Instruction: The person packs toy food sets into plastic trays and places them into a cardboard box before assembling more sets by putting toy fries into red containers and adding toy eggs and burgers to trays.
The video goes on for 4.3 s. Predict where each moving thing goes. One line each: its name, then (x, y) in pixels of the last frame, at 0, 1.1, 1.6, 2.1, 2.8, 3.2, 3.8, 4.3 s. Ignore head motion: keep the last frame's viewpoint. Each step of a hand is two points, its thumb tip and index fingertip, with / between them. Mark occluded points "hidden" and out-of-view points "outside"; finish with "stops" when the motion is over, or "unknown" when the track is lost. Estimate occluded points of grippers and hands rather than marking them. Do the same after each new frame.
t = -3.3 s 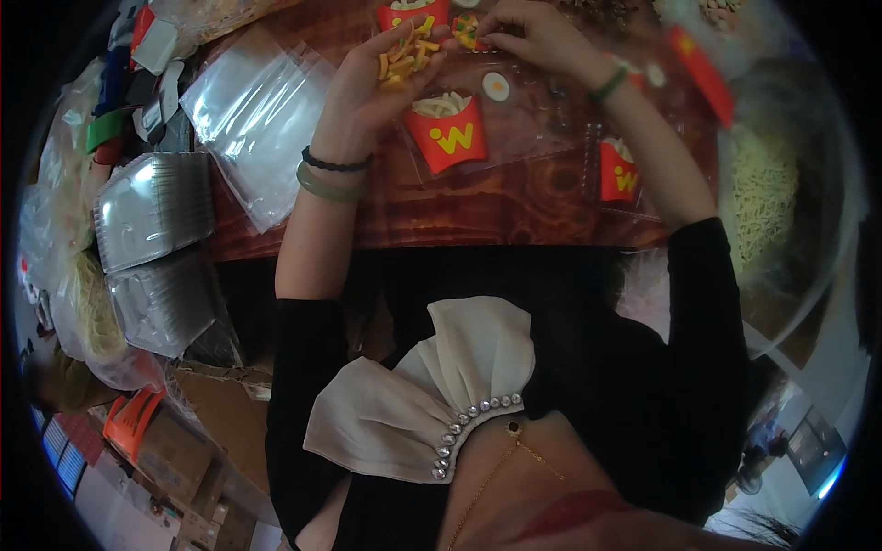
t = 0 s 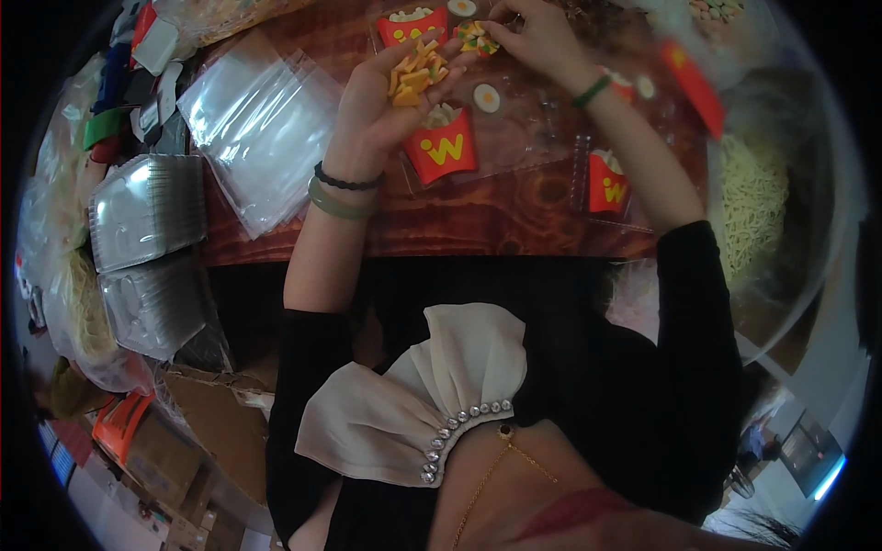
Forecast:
handful of yellow toy pizza slices: (415, 73) (469, 176) (476, 202) (475, 197) (485, 208) (476, 206) stops
small toy pizza slice: hidden hidden hidden hidden (486, 176) (491, 144) stops
left hand: (405, 40)/(440, 35) (449, 138)/(488, 125) (470, 171)/(488, 151) (458, 163)/(487, 146) (466, 166)/(510, 162) (463, 168)/(495, 159) (460, 166)/(495, 152) (455, 162)/(491, 147)

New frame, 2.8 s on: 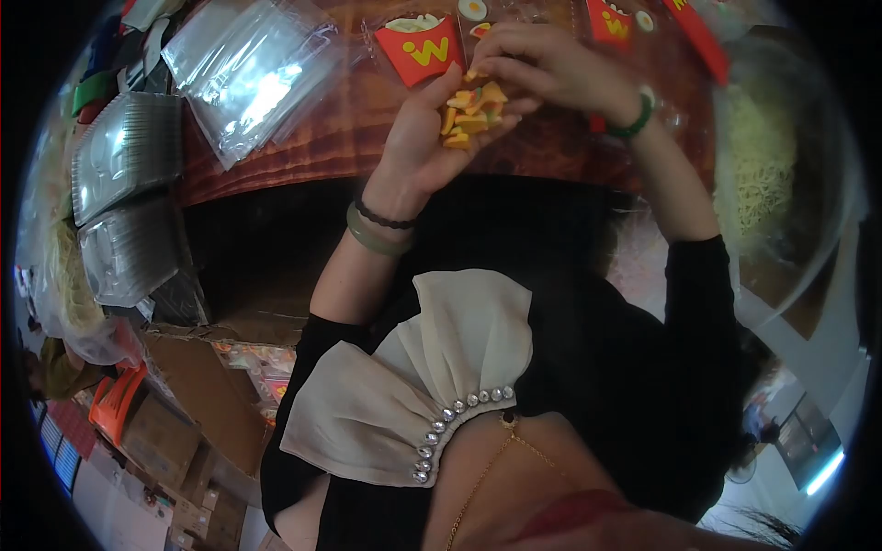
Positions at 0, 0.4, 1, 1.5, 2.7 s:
small toy pizza slice: (471, 74) (476, 41) stops
left hand: (450, 66)/(499, 66) (447, 72)/(483, 68) (444, 69)/(483, 61) (438, 64)/(478, 55) (453, 72)/(496, 73)
right hand: (498, 77)/(481, 67) (490, 34)/(479, 26) (465, 69)/(454, 58) unknown

